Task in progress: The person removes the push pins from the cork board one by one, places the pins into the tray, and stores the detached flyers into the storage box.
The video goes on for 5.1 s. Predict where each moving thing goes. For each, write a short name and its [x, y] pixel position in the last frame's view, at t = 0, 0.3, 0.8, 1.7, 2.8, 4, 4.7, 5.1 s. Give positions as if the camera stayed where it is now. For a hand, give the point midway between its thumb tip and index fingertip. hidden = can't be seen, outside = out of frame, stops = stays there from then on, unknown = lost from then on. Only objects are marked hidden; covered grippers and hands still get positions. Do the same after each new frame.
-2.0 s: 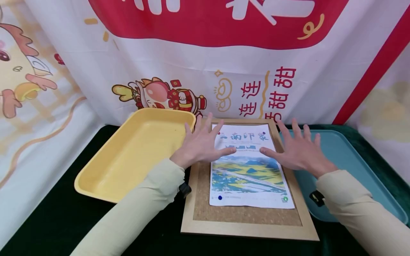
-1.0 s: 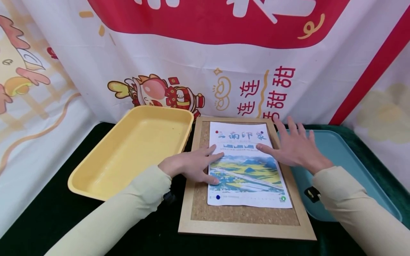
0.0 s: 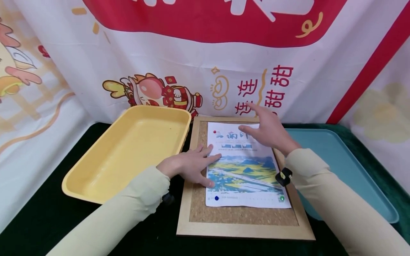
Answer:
right hand: [239, 115] [230, 115] [221, 122] [215, 133] [212, 132] [213, 134] [214, 133] [216, 132]

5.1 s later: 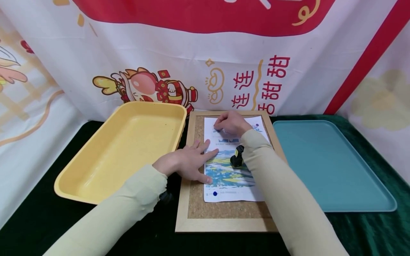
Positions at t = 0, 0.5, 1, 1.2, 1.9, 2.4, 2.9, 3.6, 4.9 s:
red push pin: [215, 127] [216, 125] [226, 119] [230, 118] [245, 118] [254, 120] [263, 120] [277, 119] [288, 131]
right hand: [212, 127] [214, 125] [223, 118] [227, 118] [241, 117] [251, 121] [259, 120] [273, 117] [287, 129]

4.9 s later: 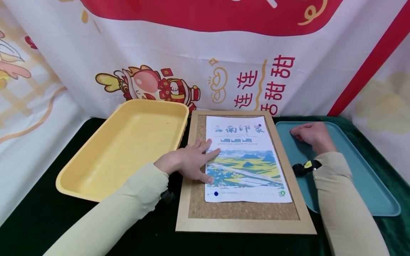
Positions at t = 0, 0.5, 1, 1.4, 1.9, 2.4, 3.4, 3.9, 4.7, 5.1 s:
right hand: [290, 130] [292, 131] [291, 131] [293, 129] [291, 123] [279, 118] [260, 125] stops

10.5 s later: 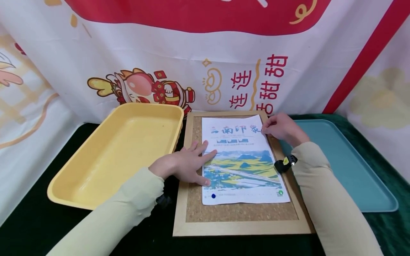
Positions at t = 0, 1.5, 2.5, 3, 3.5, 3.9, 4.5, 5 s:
purple push pin: [262, 131] [266, 130] [280, 122] [286, 124] [290, 132] [292, 136] stops
right hand: [259, 131] [263, 128] [275, 119] [281, 122] [288, 128] [290, 131] stops

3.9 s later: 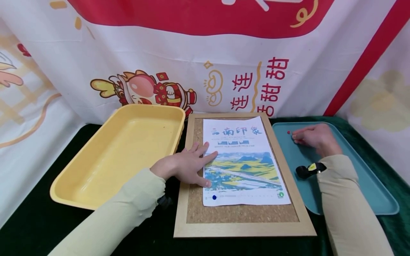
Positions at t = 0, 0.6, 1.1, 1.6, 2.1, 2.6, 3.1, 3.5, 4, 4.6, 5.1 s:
right hand: [291, 133] [290, 135] [290, 136] [290, 137] [288, 133] [287, 129] [267, 127] [252, 132] [239, 140] [224, 154] [221, 169]

